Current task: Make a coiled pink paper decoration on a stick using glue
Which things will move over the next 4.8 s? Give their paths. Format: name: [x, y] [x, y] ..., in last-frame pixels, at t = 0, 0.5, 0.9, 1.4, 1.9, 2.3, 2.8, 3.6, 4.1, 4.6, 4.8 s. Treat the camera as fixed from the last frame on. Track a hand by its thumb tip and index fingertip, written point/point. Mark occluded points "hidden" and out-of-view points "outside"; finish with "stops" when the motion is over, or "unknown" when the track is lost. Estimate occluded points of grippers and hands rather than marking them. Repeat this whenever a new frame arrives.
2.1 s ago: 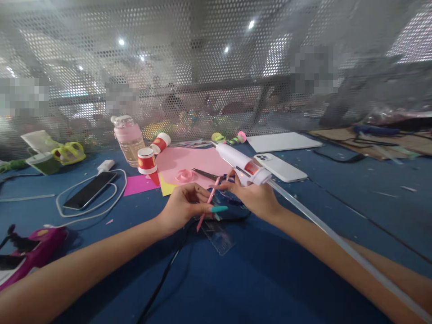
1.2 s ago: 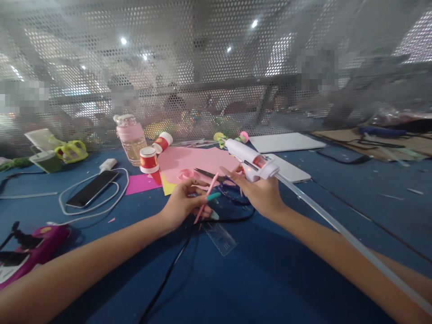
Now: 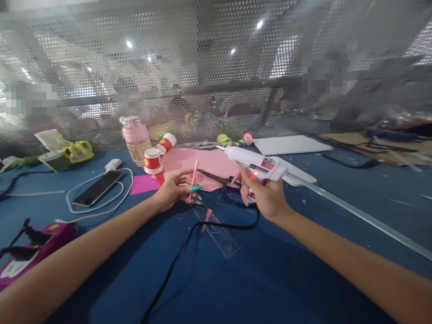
thin rolled pink paper stick: [194, 180] [194, 178] [196, 180] [197, 180] [197, 179] [197, 179] [197, 179] [196, 179] [204, 182] [219, 194] [219, 194]
white hot glue gun: [255, 165] [241, 170] [232, 176] [232, 176] [231, 177] [231, 177] [230, 178] [230, 179] [257, 164] stops
left hand: [200, 189]/[198, 173] [199, 190]/[198, 169] [201, 191]/[200, 176] [200, 192]/[200, 176] [200, 193]/[201, 177] [200, 193]/[200, 176] [201, 193]/[200, 176] [201, 191]/[198, 175] [207, 194]/[204, 179] [219, 207]/[219, 191] [220, 208]/[218, 191]
right hand: [237, 169]/[239, 177] [228, 176]/[227, 183] [221, 185]/[223, 191] [221, 185]/[218, 185] [220, 186]/[218, 187] [220, 185]/[217, 181] [220, 187]/[215, 185] [219, 186]/[215, 182] [229, 177]/[243, 178] [226, 183]/[245, 177] [228, 179]/[246, 178]

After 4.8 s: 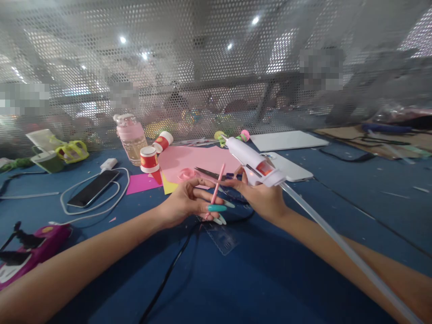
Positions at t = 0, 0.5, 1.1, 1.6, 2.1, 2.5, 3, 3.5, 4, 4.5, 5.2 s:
thin rolled pink paper stick: [215, 192] [214, 191] [217, 197] [203, 185] [194, 179] [193, 184] [198, 186] [216, 211] [218, 213] [220, 217] [217, 225]
white hot glue gun: [254, 163] [251, 164] [261, 157] [261, 158] [258, 160] [255, 160] [253, 162] [240, 168] [242, 169] [239, 171] [233, 175]
left hand: [217, 207]/[214, 189] [217, 207]/[213, 186] [218, 215]/[214, 191] [209, 197]/[207, 187] [201, 189]/[201, 176] [202, 191]/[202, 181] [206, 194]/[205, 194] [222, 216]/[229, 214] [226, 220]/[234, 217] [227, 217]/[231, 215] [219, 202]/[220, 207]
right hand: [225, 177]/[242, 175] [223, 182]/[240, 175] [233, 167]/[244, 170] [243, 161]/[243, 161] [240, 163]/[241, 167] [239, 164]/[240, 172] [227, 171]/[237, 175] [220, 183]/[224, 177] [220, 182]/[224, 177] [218, 184]/[223, 177] [213, 191]/[218, 186]

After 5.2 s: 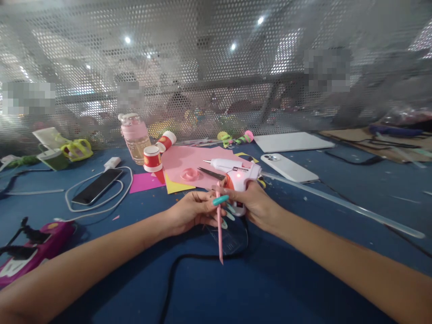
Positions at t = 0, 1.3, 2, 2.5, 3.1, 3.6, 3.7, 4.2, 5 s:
thin rolled pink paper stick: [220, 225] [193, 180] [193, 181] [194, 182] [195, 183] [194, 183] [194, 182] [193, 181] [190, 179]
white hot glue gun: [238, 176] [229, 185] [227, 188] [225, 188] stops
left hand: [223, 202]/[223, 207] [188, 173]/[192, 171] [188, 173]/[192, 172] [189, 174]/[193, 172] [189, 175]/[193, 173] [189, 175]/[193, 172] [189, 175]/[194, 172] [188, 174]/[193, 172] [185, 172]/[189, 171]
right hand: [217, 191]/[221, 186] [220, 194]/[221, 202] [216, 197]/[209, 187] [216, 199]/[209, 191] [215, 198]/[208, 194] stops

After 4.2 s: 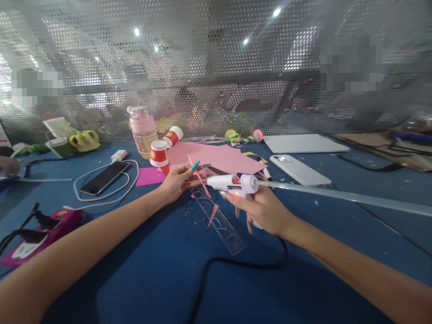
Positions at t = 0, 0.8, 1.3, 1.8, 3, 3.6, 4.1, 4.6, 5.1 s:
thin rolled pink paper stick: [199, 177] [197, 175] [196, 174] [194, 172] [206, 184] [217, 195] [232, 197] [238, 200] [236, 202]
white hot glue gun: [236, 185] [235, 187] [235, 186] [235, 187] [243, 188] [250, 183] stops
left hand: [194, 169]/[200, 168] [192, 167]/[196, 167] [190, 165]/[195, 164] [188, 165]/[191, 163] [200, 173]/[206, 170] [215, 179]/[217, 181] [221, 185]/[222, 186] [224, 191]/[225, 191] [220, 188]/[222, 187]
right hand: [225, 194]/[216, 191] [225, 195]/[216, 191] [225, 196]/[214, 187] [226, 197]/[214, 189] [217, 202]/[248, 191] [215, 209]/[233, 218] [224, 198]/[237, 214] [227, 196]/[231, 212] [225, 198]/[229, 211]

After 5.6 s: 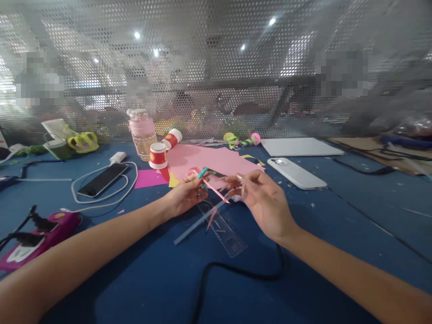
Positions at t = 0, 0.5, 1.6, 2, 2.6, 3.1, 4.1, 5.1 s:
thin rolled pink paper stick: [212, 187] [217, 195] [217, 192] [215, 190] [213, 189] [215, 191] stops
left hand: [206, 176]/[207, 173] [210, 182]/[210, 179] [206, 183]/[208, 180] [203, 182]/[206, 179] [201, 181]/[205, 177] [204, 183]/[209, 179] [205, 183]/[210, 181] [205, 182]/[211, 178]
right hand: [242, 182]/[246, 189] [228, 189]/[239, 199] [228, 189]/[239, 199] [229, 189]/[239, 199] [232, 188]/[240, 201] [240, 181]/[249, 193] [230, 187]/[243, 201] [229, 188]/[239, 202]

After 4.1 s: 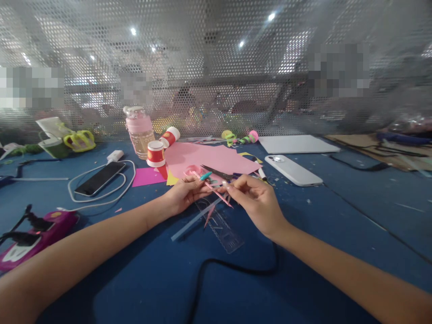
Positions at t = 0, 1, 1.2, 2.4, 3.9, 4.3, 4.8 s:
left hand: [203, 181]/[208, 179] [203, 180]/[208, 176] [202, 180]/[206, 178] [199, 178]/[203, 176] [224, 193]/[220, 189] stops
right hand: [226, 185]/[239, 199] [225, 186]/[235, 199] [227, 185]/[238, 199] [232, 185]/[243, 198] [212, 210]/[217, 208] [210, 214]/[211, 207] [211, 218]/[214, 210]

